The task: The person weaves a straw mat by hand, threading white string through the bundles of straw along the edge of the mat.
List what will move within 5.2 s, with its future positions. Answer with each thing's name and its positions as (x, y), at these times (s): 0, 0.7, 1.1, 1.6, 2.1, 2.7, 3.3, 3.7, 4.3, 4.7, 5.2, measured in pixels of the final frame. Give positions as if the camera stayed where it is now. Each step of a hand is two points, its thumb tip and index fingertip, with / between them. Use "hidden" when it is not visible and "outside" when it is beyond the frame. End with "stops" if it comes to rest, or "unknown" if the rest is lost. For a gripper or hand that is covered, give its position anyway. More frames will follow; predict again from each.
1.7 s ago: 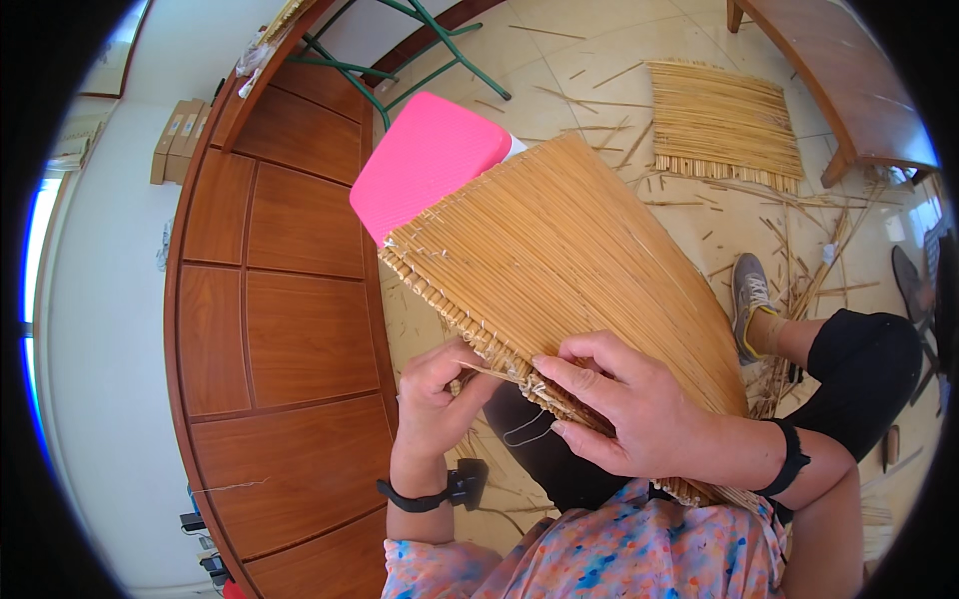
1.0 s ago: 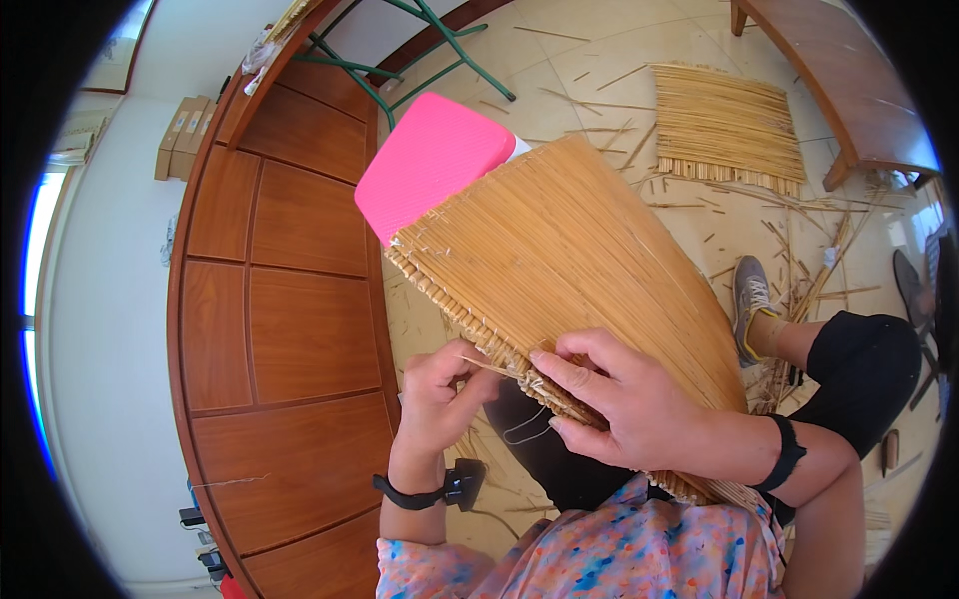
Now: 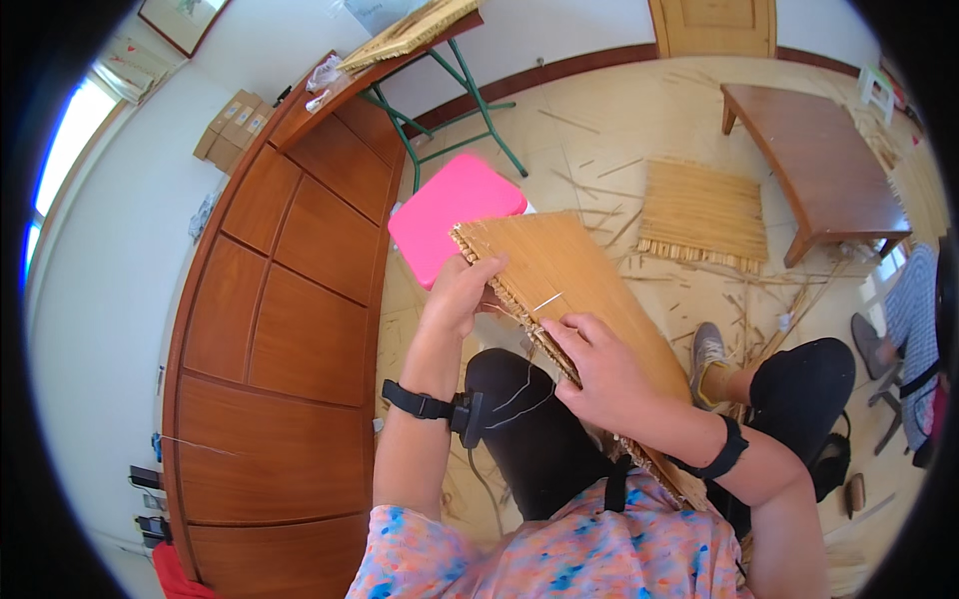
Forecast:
large woven straw mat: (577, 307) (470, 290) (482, 282) (528, 294) (545, 293) (546, 281) (547, 292) stops
white string: (517, 392) (482, 443) (499, 432) (469, 442) (507, 470) (468, 452) (539, 391) (394, 370) (478, 401) (537, 381) (541, 378)
long metal needle: (547, 301) hidden hidden hidden hidden hidden hidden hidden hidden (529, 344) (543, 318)
left hand: (498, 249)/(507, 256) (344, 366)/(339, 341) (428, 394)/(429, 379) (525, 427)/(540, 409) (466, 451)/(469, 431) (576, 403)/(572, 397) (495, 333)/(503, 332) (127, 277)/(134, 263) (559, 407)/(560, 395) (506, 363)/(506, 361) (541, 345)/(543, 343)
right hand: (564, 379)/(551, 326) (493, 417)/(433, 398) (595, 447)/(585, 431) (587, 363)/(591, 362) (596, 362)/(596, 358) (588, 373)/(590, 366) stops

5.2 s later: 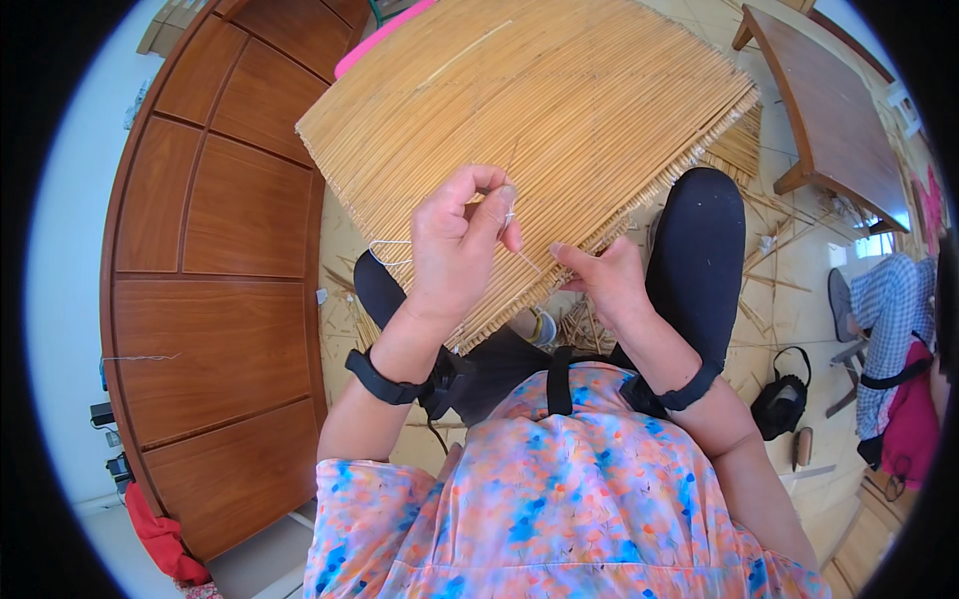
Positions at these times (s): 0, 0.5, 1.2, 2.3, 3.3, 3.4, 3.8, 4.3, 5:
large woven straw mat: (517, 142) (522, 141) (524, 146) hidden (528, 144) (529, 144) (528, 145) (528, 148) (536, 139)
white string: (502, 237) (454, 229) (448, 231) (450, 228) (451, 227) (452, 227) (451, 228) (451, 227) (447, 219)
left hand: (506, 193)/(509, 191) (398, 218)/(398, 211) (480, 289)/(506, 267) (485, 290)/(491, 281) (487, 294)/(490, 285) (487, 294)/(491, 285) (486, 292)/(489, 285) (503, 288)/(501, 284) (511, 275)/(517, 271)

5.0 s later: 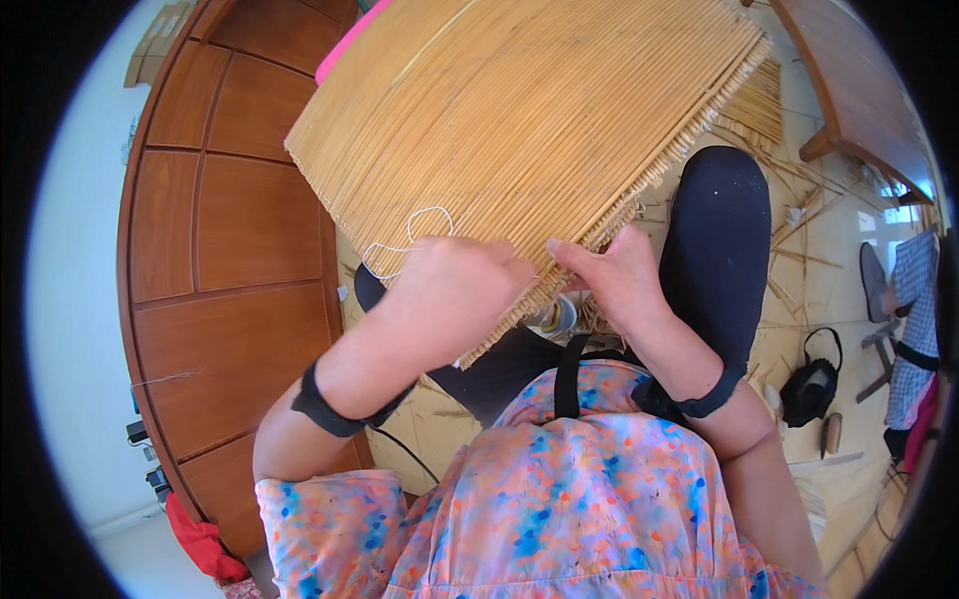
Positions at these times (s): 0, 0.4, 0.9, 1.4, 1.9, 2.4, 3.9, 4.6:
large woven straw mat: (517, 127) (553, 74) (857, 198) (606, 210) (549, 182) stops
white string: (423, 232) (577, 224) (875, 470) (578, 307) (488, 283) hidden hidden hidden
left hand: (497, 285)/(504, 280) (516, 223)/(560, 206) (841, 468)/(846, 443) (574, 249)/(575, 235) (489, 290)/(495, 275) (484, 295)/(483, 288) (462, 309)/(486, 285) (480, 311)/(484, 296)
right hand: (556, 243)/(554, 233) (683, 110)/(665, 138) unknown

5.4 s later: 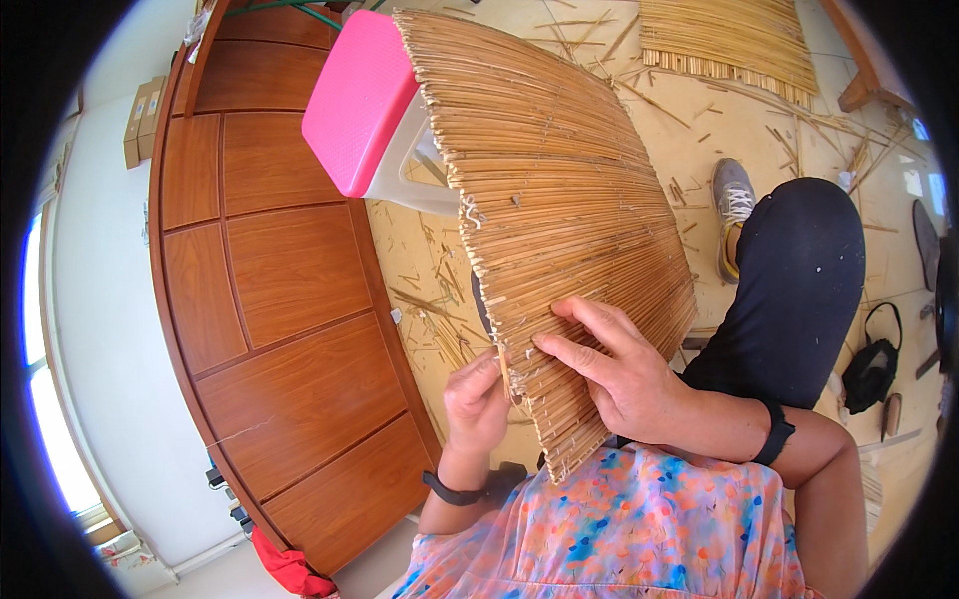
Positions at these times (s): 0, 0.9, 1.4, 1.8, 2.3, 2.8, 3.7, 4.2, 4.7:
large woven straw mat: (559, 232) (559, 232) (560, 230) (564, 232) (563, 231) (564, 224) (593, 439) (451, 394) (445, 379)
long metal needle: hidden hidden hidden hidden hidden hidden (655, 422) (456, 343) (418, 336)
left hand: (513, 373)/(517, 351) (503, 367)/(510, 357) (505, 359)/(508, 360) (500, 364)/(500, 367) (499, 350)/(510, 345) (496, 345)/(500, 338) (502, 459)/(478, 425) (256, 340)/(254, 289) (255, 297)/(262, 262)
right hand: (591, 374)/(543, 339) (590, 372)/(543, 337) (593, 371)/(543, 336) (595, 372)/(544, 335) (599, 376)/(545, 330) (605, 374)/(548, 327) (772, 224)/(562, 18) (567, 308)/(492, 237) (411, 312)/(417, 256)

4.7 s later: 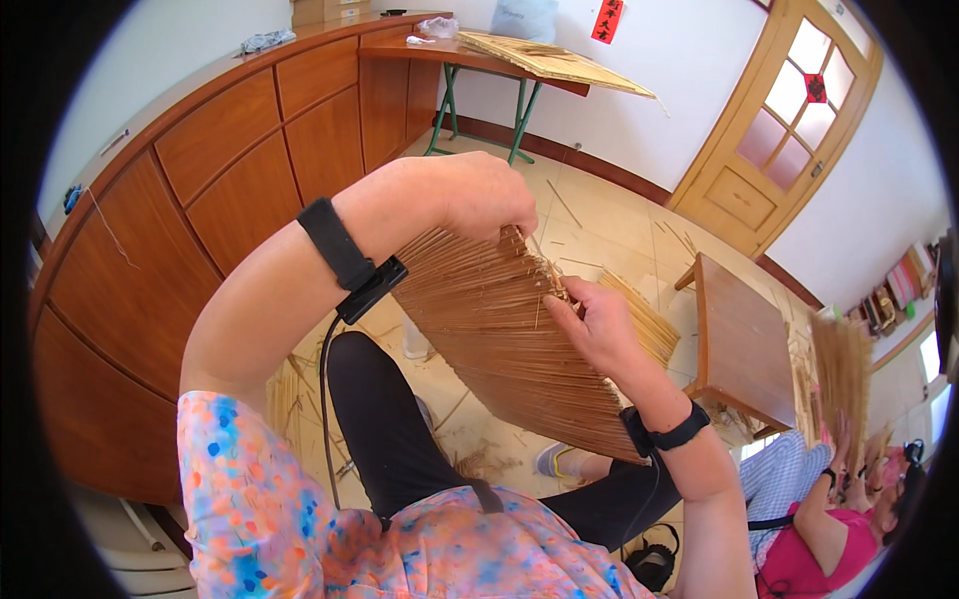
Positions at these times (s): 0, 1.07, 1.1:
left hand: (494, 233)/(512, 232) (561, 280)/(562, 267) (562, 283)/(564, 269)
right hand: (552, 302)/(555, 292) (581, 269)/(593, 294) (582, 270)/(594, 295)

